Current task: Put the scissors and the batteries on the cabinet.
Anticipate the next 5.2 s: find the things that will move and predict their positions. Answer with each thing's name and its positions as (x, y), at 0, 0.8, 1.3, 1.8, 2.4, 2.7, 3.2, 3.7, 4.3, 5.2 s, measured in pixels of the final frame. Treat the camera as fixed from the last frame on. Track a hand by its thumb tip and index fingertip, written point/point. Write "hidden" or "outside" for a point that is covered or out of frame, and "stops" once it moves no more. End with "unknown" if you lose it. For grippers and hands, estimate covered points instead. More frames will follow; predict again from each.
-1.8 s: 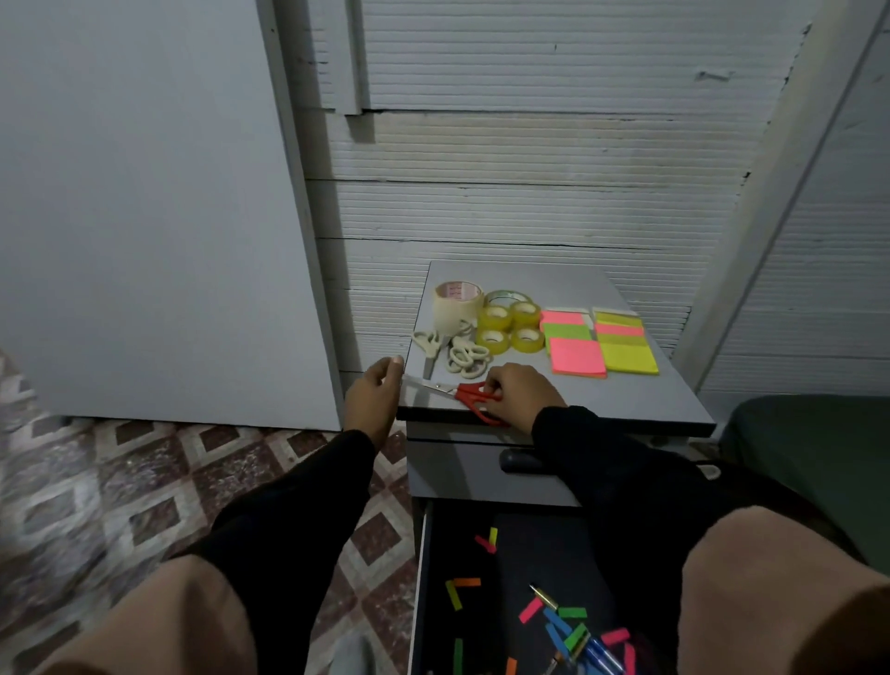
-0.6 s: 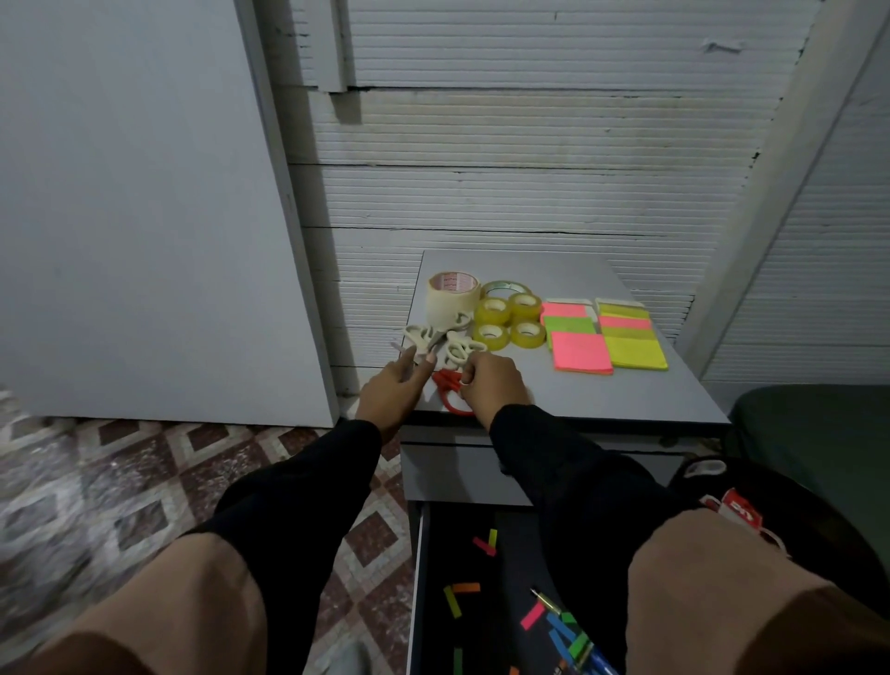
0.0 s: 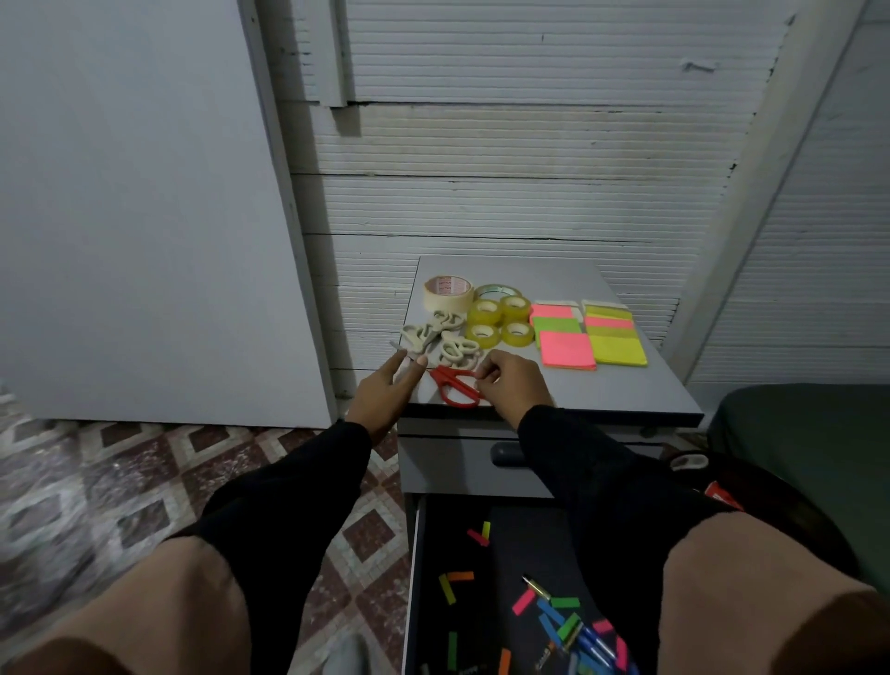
red-handled scissors: (442, 376) (459, 388) stops
orange and black batteries: hidden hidden hidden hidden hidden hidden hidden hidden outside (499, 643)
left hand: (424, 356)/(407, 345) (480, 551)/(473, 525) (464, 626)/(461, 611) (472, 667)/(473, 651) (482, 648)/(495, 625) (481, 652)/(489, 621) (480, 646)/(471, 641) (478, 634)/(458, 634) (541, 670)/(539, 638) (501, 659)/(511, 637)
right hand: (485, 382)/(479, 383) (576, 550)/(571, 547) (607, 623)/(598, 627) (599, 641)/(589, 648) (594, 667)/(578, 645) (599, 657)/(577, 642) (598, 662)/(579, 645) (593, 657)/(578, 632) stops

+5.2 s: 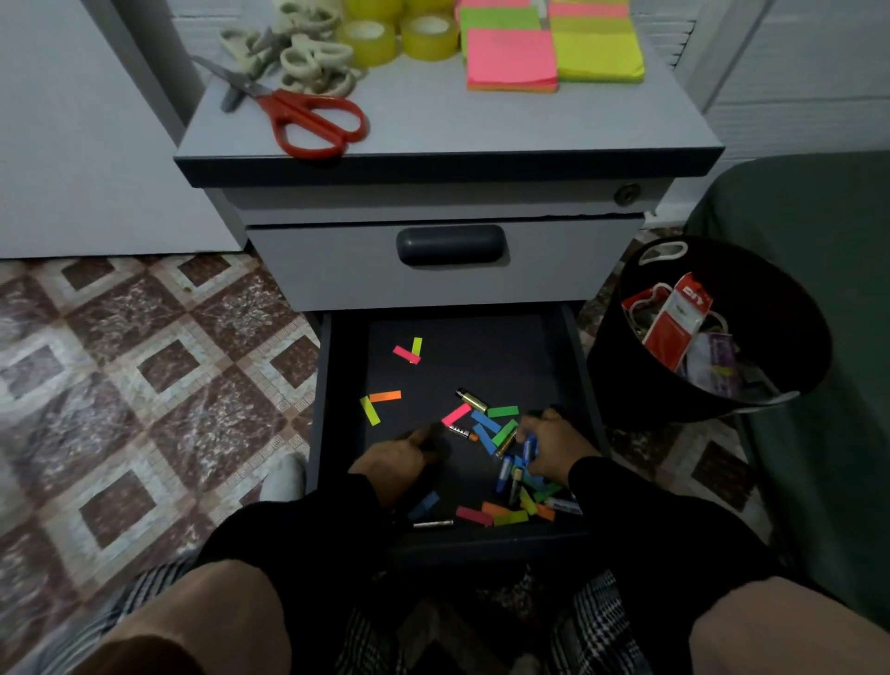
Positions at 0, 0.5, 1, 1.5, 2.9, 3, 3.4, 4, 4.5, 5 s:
pair of blue batteries: (530, 450) (530, 449) (523, 428) (522, 346) (455, 96) (454, 95) (453, 87) (453, 72) stops
orange and black batteries: (430, 457) (427, 448) (427, 426) (424, 348) (412, 102) (415, 101) (412, 92) (404, 74) stops
left hand: (430, 471)/(444, 449) (443, 472)/(453, 451) (419, 460)/(444, 416) (415, 375)/(439, 325) (401, 78)/(413, 58) (403, 78)/(414, 49) (393, 78)/(403, 20) (391, 326)/(397, 262) (373, 454)/(386, 408) (395, 461)/(402, 437)
right hand: (532, 462)/(518, 440) (532, 460)/(520, 440) (528, 442)/(510, 416) (522, 377)/(500, 333) (447, 78)/(430, 41) (446, 81)/(431, 34) (460, 88)/(449, 34) (514, 311)/(501, 259) (536, 436)/(522, 403) (525, 471)/(507, 454)

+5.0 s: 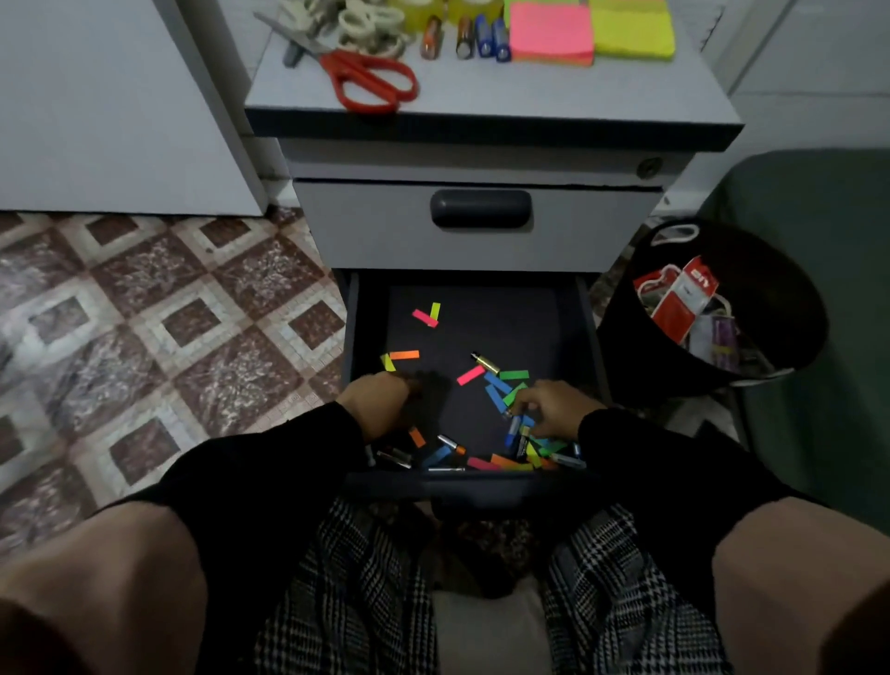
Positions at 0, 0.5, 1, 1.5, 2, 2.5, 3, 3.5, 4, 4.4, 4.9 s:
blue and dark batteries: (517, 434) (510, 439) (517, 436) (521, 433) (521, 429) (521, 427) (525, 428) (523, 424) (511, 342) (492, 202) (464, 11)
silver and brown batteries: (385, 457) (385, 457) (394, 451) (402, 446) (424, 414) (422, 415) (421, 421) (419, 426) (391, 347) (374, 218) (345, 101)
left hand: (415, 409)/(421, 390) (406, 420)/(411, 413) (400, 422)/(404, 411) (394, 441)/(411, 422) (420, 419)/(447, 409) (419, 428)/(445, 415) (411, 433)/(443, 410) (418, 420)/(444, 393) (391, 363)/(411, 310) (381, 252)/(405, 184) (362, 147)/(379, 74)
right hand: (534, 426)/(517, 411) (513, 452)/(500, 426) (526, 436)/(509, 425) (528, 433)/(512, 420) (532, 439)/(511, 419) (517, 435)/(509, 414) (528, 424)/(516, 417) (523, 430)/(511, 418) (508, 352)/(492, 336) (484, 222)/(469, 192) (463, 40)/(449, 21)

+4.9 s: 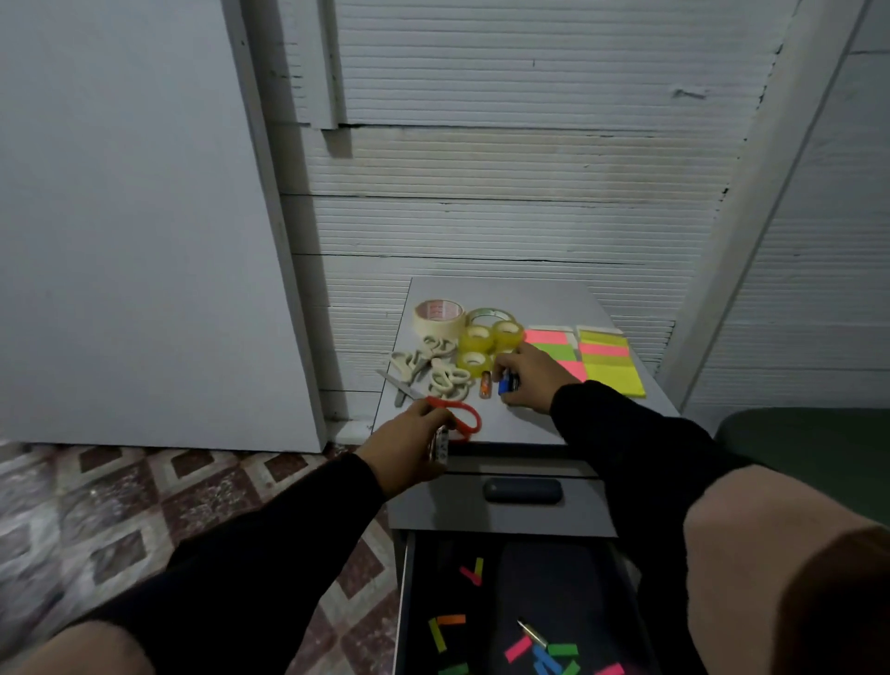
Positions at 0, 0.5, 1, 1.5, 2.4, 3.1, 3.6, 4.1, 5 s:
silver and brown batteries: (439, 444) (440, 419) (473, 386) (498, 372) (494, 376) stops
gold and white batteries: (533, 635) (533, 635) (533, 635) (533, 635) (533, 635) (533, 635) (533, 635) (536, 633) outside
left hand: (444, 464)/(456, 417) (455, 438)/(453, 394) (480, 405)/(482, 368) (502, 385)/(502, 352) (500, 393)/(501, 358) (518, 551)/(510, 490) (478, 661)/(475, 605) outside/(473, 640) outside
right hand: (507, 394)/(497, 382) (504, 384)/(492, 365) (526, 364)/(518, 341) (546, 382)/(542, 358) (533, 384)/(524, 360) (567, 522)/(554, 486) (595, 638)/(580, 612) (551, 639)/(531, 623) outside

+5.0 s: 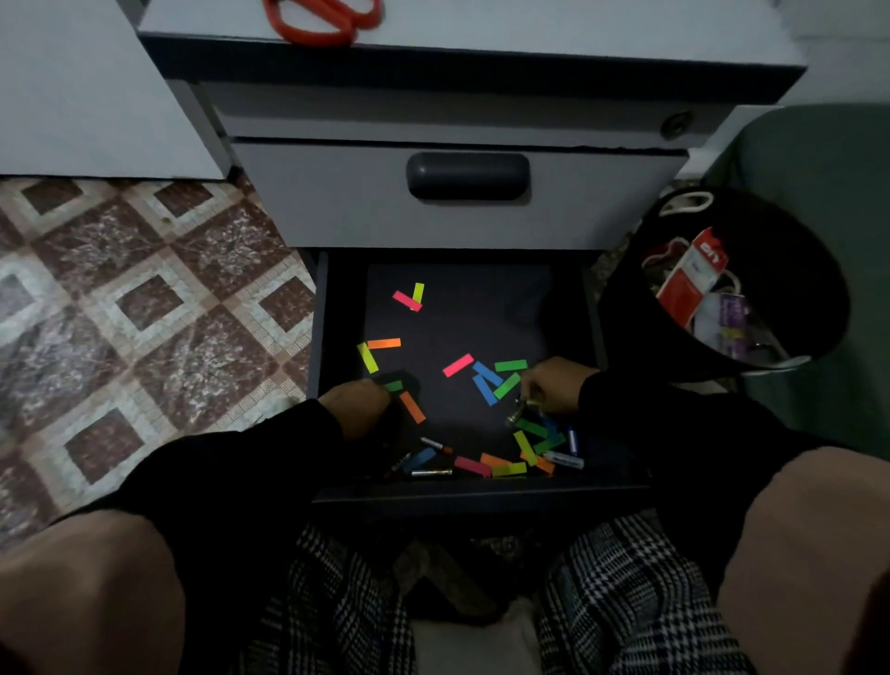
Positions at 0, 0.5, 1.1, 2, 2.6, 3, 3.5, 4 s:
gold and white batteries: (523, 404) (536, 378) (552, 344) (591, 297) (569, 320) (531, 379) (514, 402) (489, 418)
slim blue and black batteries: hidden hidden (551, 421) (563, 422) (527, 390) (442, 392) (431, 396) (434, 395)
left hand: (393, 409)/(394, 401) (395, 416)/(397, 398) (484, 413)/(484, 406) (556, 413)/(576, 380) (517, 402)/(540, 352) (434, 396)/(456, 353) (419, 401)/(440, 356) (428, 397)/(458, 362)
right hand: (537, 401)/(533, 403) (549, 433)/(543, 426) (550, 344)/(559, 335) (582, 297)/(599, 294) (559, 320)/(573, 312) (525, 382)/(540, 372) (509, 408)/(515, 371) (493, 423)/(461, 394)

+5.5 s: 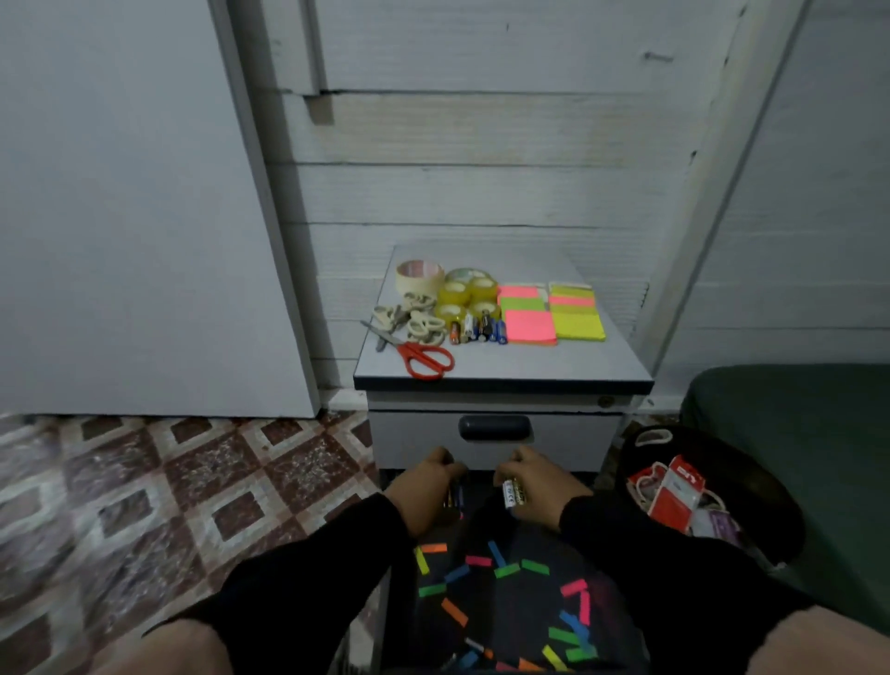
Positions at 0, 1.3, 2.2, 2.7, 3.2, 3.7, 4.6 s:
gold and white batteries: (513, 493) (469, 344) hidden hidden hidden hidden (467, 347)
slim blue and black batteries: (453, 498) (426, 429) (499, 343) (499, 339) (495, 345) stops
left hand: (457, 508)/(467, 470) (432, 438)/(445, 402) (500, 360)/(504, 320) (501, 354)/(509, 331) (502, 352)/(507, 331) (510, 361)/(507, 331) (460, 546)/(455, 514)
right hand: (510, 500)/(493, 475) (475, 353)/(472, 324) (543, 351)/(544, 326) (552, 352)/(553, 328) (551, 355)/(552, 330) (548, 356)/(550, 330) (550, 526)/(543, 516)

